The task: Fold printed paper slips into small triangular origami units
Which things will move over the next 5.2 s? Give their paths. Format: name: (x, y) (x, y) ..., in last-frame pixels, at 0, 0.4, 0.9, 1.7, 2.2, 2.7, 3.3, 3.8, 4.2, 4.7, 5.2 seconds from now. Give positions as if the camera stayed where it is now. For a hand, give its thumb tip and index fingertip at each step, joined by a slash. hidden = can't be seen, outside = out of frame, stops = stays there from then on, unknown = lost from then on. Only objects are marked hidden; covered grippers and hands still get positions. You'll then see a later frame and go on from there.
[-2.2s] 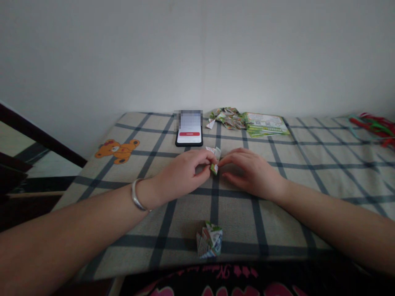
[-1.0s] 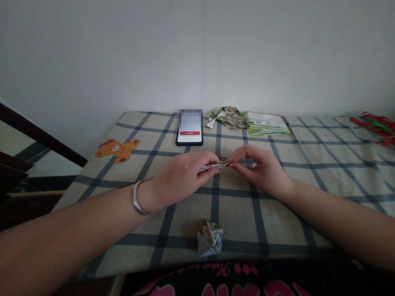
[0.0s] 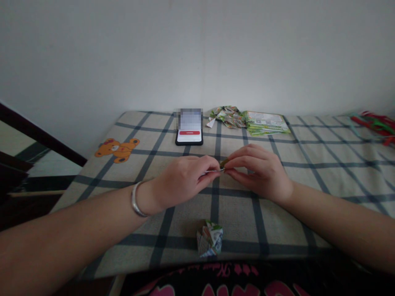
folded green and white printed paper slip: (217, 169) (221, 168) (221, 170) (220, 169) (219, 166) (217, 166) (211, 169) (203, 169) (207, 170) (211, 174) (207, 170)
left hand: (218, 174)/(216, 171) (214, 175)/(213, 178) (213, 173)/(207, 180) (216, 173)/(208, 175) (218, 170)/(214, 165) (214, 167)/(214, 170) (215, 166)/(217, 169) (216, 170)/(218, 173) (216, 170)/(215, 173) (218, 174)/(216, 178) (214, 170)/(215, 175)
right hand: (229, 172)/(226, 170) (229, 171)/(228, 173) (228, 171)/(227, 172) (226, 170)/(232, 167) (228, 167)/(223, 167) (227, 168)/(220, 167) (228, 169)/(223, 170) (233, 180)/(221, 176) (224, 175)/(223, 174) (225, 181)/(226, 180) (228, 177)/(225, 174)

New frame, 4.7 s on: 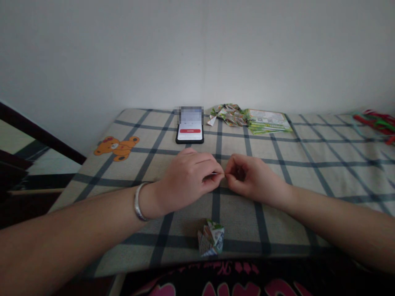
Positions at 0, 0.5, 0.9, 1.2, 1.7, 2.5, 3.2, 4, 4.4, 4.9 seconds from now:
folded green and white printed paper slip: (213, 173) (208, 169) (208, 164) (216, 158) (218, 155) (215, 155) (216, 155) (216, 162) (216, 163) (212, 166)
left hand: (220, 174)/(218, 177) (216, 170)/(217, 174) (217, 165)/(218, 167) (210, 164)/(217, 150) (211, 163)/(212, 149) (215, 164)/(219, 162) (214, 162)/(221, 157) (214, 163)/(218, 162) stops
right hand: (227, 180)/(228, 179) (230, 176)/(227, 174) (226, 168)/(227, 169) (234, 157)/(236, 159) (237, 151)/(242, 148) (223, 180)/(222, 167) (228, 171)/(224, 165) (228, 168)/(227, 167) (225, 167)/(228, 168) (227, 171)/(225, 169)

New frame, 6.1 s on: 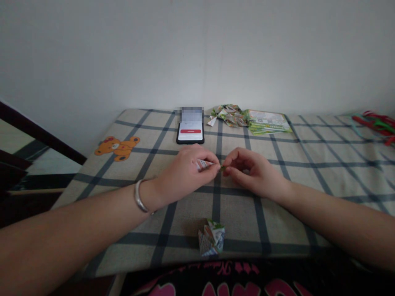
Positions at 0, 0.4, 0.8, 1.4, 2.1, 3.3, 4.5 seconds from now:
folded green and white printed paper slip: (207, 165) (213, 174) (210, 169) (209, 165) (217, 160) (223, 158) (220, 161)
left hand: (217, 166)/(217, 169) (219, 171)/(219, 175) (219, 169)/(219, 173) (219, 165)/(218, 168) (221, 161)/(223, 162) (219, 168)/(220, 148) (217, 170)/(218, 151)
right hand: (225, 172)/(225, 170) (227, 178)/(229, 176) (230, 175)/(231, 174) (230, 171)/(229, 167) (225, 168)/(229, 166) (227, 163)/(230, 155) (227, 164)/(220, 153)

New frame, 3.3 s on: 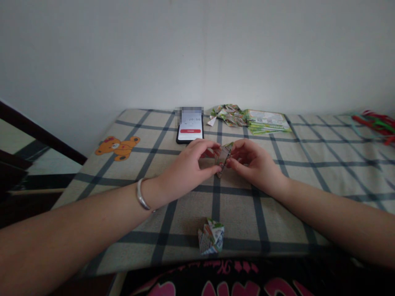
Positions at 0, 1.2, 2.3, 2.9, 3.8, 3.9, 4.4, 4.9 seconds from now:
folded green and white printed paper slip: (222, 157) (219, 161) (219, 167) stops
left hand: (219, 167)/(219, 147) (216, 169)/(217, 151) (215, 168)/(221, 157) (209, 163)/(213, 161) (209, 166)/(213, 166) (210, 165)/(212, 166) (207, 167)/(209, 168) (207, 172)/(211, 170)
right hand: (226, 162)/(229, 154) (226, 163)/(219, 152) (229, 167)/(222, 161) (231, 169)/(216, 163) (229, 175)/(213, 172) (229, 175)/(213, 172) (231, 175)/(220, 176) (232, 174)/(225, 174)

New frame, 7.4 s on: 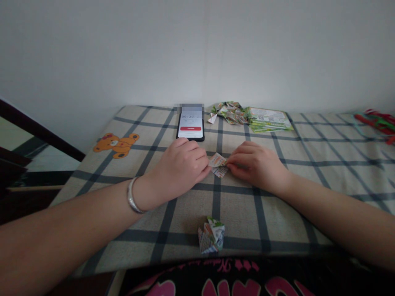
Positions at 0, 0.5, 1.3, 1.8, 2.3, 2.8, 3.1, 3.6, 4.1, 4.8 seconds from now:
left hand: (211, 167)/(202, 167) (210, 162)/(203, 165) (209, 160)/(203, 163) (209, 161)/(209, 158) (209, 160)/(212, 156) (209, 167)/(213, 164) (207, 171)/(214, 166) (204, 174)/(214, 168) (204, 172)/(216, 166) (201, 173)/(211, 166)
right hand: (229, 166)/(228, 167) (231, 164)/(229, 163) (227, 167)/(222, 163) (228, 165)/(220, 163) (227, 160)/(218, 160) (226, 162)/(219, 161) (227, 165)/(220, 164) (230, 166)/(221, 167) (232, 165)/(224, 166) (238, 164)/(229, 167)

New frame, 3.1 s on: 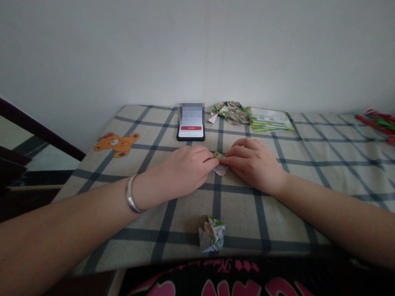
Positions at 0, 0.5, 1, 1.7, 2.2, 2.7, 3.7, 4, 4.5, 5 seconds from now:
left hand: (208, 171)/(215, 165) (205, 173)/(215, 168) (205, 172)/(217, 166) (201, 172)/(212, 165) (200, 169)/(210, 167) (201, 170)/(208, 167) (210, 167)/(216, 156) (212, 169)/(213, 160) (213, 162)/(209, 161) (213, 172)/(215, 175)
right hand: (228, 165)/(220, 164) (230, 165)/(221, 166) (233, 165)/(225, 166) (239, 164)/(230, 167) (240, 163)/(232, 166) (243, 164)/(234, 167) (234, 165)/(228, 164) (232, 165)/(227, 165) (236, 160)/(229, 160) (235, 165)/(228, 163)

